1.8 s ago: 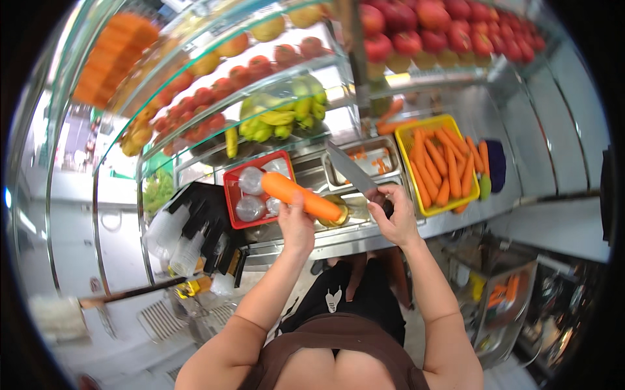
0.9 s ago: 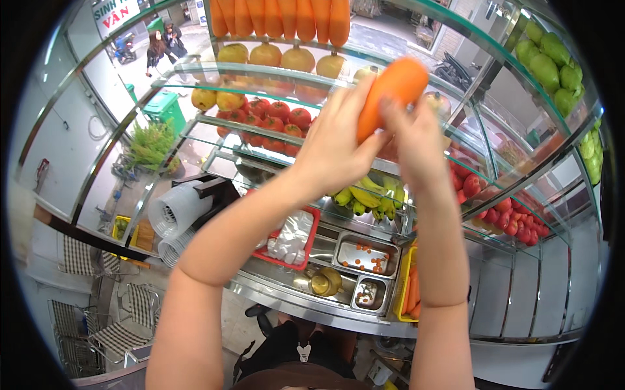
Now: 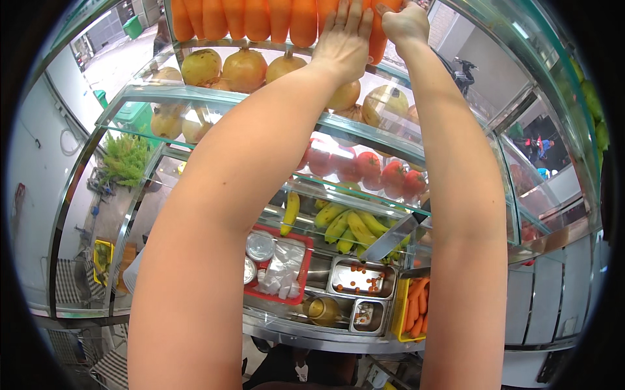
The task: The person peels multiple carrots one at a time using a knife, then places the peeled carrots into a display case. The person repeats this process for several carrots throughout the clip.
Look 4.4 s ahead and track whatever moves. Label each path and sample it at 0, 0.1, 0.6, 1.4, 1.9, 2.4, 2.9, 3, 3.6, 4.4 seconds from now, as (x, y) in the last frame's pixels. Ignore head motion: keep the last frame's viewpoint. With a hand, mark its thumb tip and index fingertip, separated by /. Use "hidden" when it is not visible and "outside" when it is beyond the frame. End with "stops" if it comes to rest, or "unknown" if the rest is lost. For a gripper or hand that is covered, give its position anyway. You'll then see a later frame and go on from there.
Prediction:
left hand: (366, 47)/(367, 8) (363, 44)/(368, 8) (350, 31)/(371, 8) (354, 33)/(369, 6) (354, 35)/(374, 5) (351, 37)/(366, 2) (356, 33)/(370, 2) (356, 34)/(372, 4) (351, 35)/(370, 4) (355, 21)/outside
right hand: (381, 7)/(394, 4) (380, 6)/(393, 6) (369, 42)/(376, 45) (387, 6)/(404, 6) (379, 3)/(395, 7) (370, 12)/(394, 13) (376, 11)/(400, 9) (376, 15)/(397, 14) (381, 5)/(394, 19) (399, 64)/(420, 67)

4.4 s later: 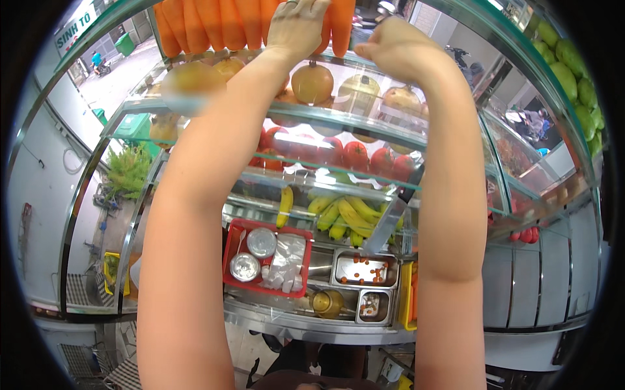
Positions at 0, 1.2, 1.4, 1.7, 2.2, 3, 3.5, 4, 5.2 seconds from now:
left hand: (321, 19)/outside (347, 3)/outside outside outside outside (348, 7)/outside (384, 382)/(377, 379) unknown
right hand: (358, 51)/(382, 51) (413, 180)/(446, 130) (411, 182)/(447, 129) (407, 188)/(446, 132) (405, 187)/(446, 129) (403, 186)/(446, 126) (486, 306)/(493, 283) unknown

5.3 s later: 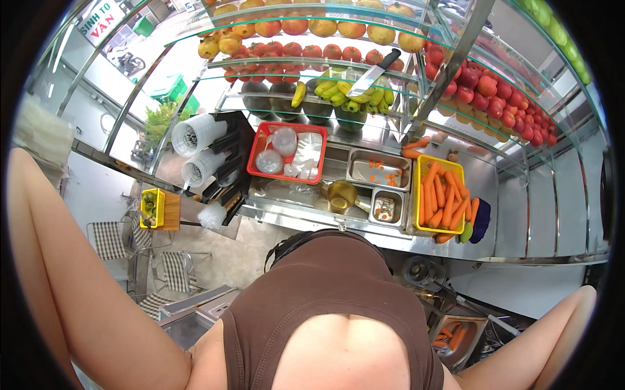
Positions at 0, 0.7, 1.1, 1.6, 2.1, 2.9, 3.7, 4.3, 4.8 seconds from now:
left hand: (280, 220)/(277, 192) (252, 211)/(252, 184) (243, 224)/(247, 192) (235, 313)/(237, 263) (232, 302)/(234, 247) (196, 266)/(205, 210) (38, 259)/(33, 224) (290, 2)/outside (299, 7)/outside
right hand: (388, 387)/(377, 376) (381, 386)/(371, 372) (369, 389)/(362, 374) outside outside outside/(366, 383) unknown

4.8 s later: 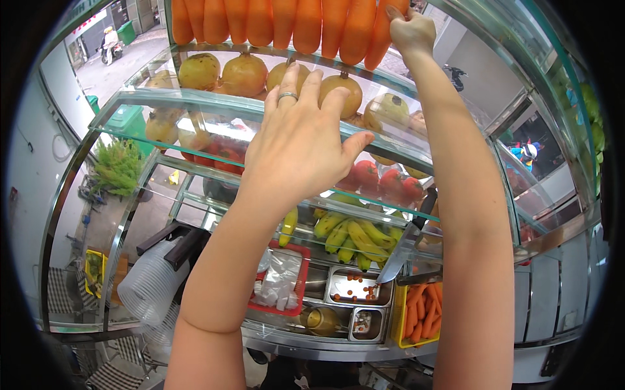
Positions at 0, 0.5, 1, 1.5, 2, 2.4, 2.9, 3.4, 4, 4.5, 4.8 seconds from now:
orange carrot with stem stub: hidden hidden hidden hidden hidden hidden hidden (417, 308) (429, 309) (418, 337) (423, 332)
left hand: (360, 135)/(336, 87) (352, 130)/(330, 88) (348, 127)/(327, 86) (347, 127)/(328, 90) (346, 123)/(317, 89) (313, 101)/(289, 79) (220, 40)/(213, 30) (265, 354)/(265, 335) (289, 379)/(283, 377) (320, 372)/(314, 370) (328, 378)/(324, 377)
right hand: (387, 12)/(395, 13) (386, 10)/(400, 11) (379, 10)/(402, 16) (387, 12)/(398, 12) (409, 11)/(417, 18) (405, 281)/(414, 227) outside (411, 317)/(411, 317) (435, 307)/(432, 304) (425, 326)/(417, 325) (423, 318)/(429, 313)

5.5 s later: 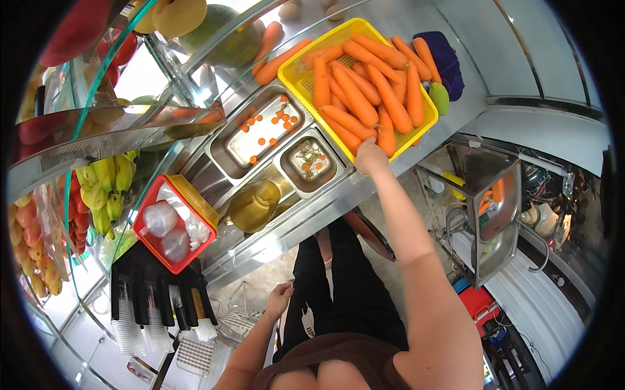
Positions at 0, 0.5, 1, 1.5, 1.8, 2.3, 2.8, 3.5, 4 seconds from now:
black-handled knife: (40, 102) (40, 102) (40, 102) (40, 102) (40, 102) (40, 102) (40, 102) (40, 102) (91, 135)
large tapered orange carrot: (359, 85) (359, 85) (359, 85) (359, 85) (348, 80) (368, 104) (270, 319) (131, 389) outside
left hand: (291, 288)/(290, 286) (289, 290)/(288, 288) (291, 289)/(289, 286) (292, 288)/(291, 286) (294, 289)/(293, 287) (297, 282)/(296, 279) (303, 293)/(280, 270) (108, 361)/(110, 333) (107, 358)/(124, 352)
right hand: (360, 154)/(370, 145) (360, 146)/(367, 140) (356, 118)/(367, 105) (381, 109)/(383, 110) (350, 106)/(360, 100) (380, 90)/(364, 104) (297, 213)/(270, 236) (150, 342)/(148, 324) (72, 133)/(70, 127)

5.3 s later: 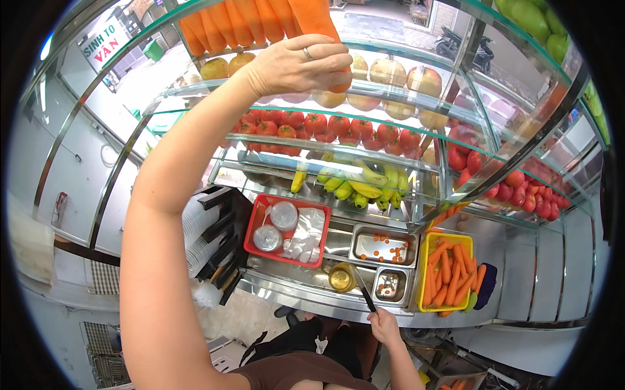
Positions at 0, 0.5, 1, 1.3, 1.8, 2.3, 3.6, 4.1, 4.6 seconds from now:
black-handled knife: (364, 291) (371, 302) (392, 282) (403, 288) (441, 288) (442, 279) (405, 276) (397, 271) (390, 266)
large tapered orange carrot: (320, 31) (325, 34) (318, 56) (316, 117) (401, 301) (410, 301) (411, 286) (397, 289) (394, 293)
left hand: (325, 70)/(352, 76) (322, 80)/(349, 77) (300, 48)/(325, 35) (316, 155)/(335, 134) (404, 304)/(423, 285) (420, 286)/(421, 283) (414, 286)/(406, 283) (400, 285)/(382, 294) (399, 297)/(382, 300)
right hand: (374, 314)/(373, 317) (367, 312)/(367, 305) (379, 307)/(380, 299) (384, 309)/(385, 297) (437, 289)/(425, 276) (413, 295)/(419, 282) (415, 302)/(428, 271) (407, 297)/(411, 282) (401, 286)/(399, 282)

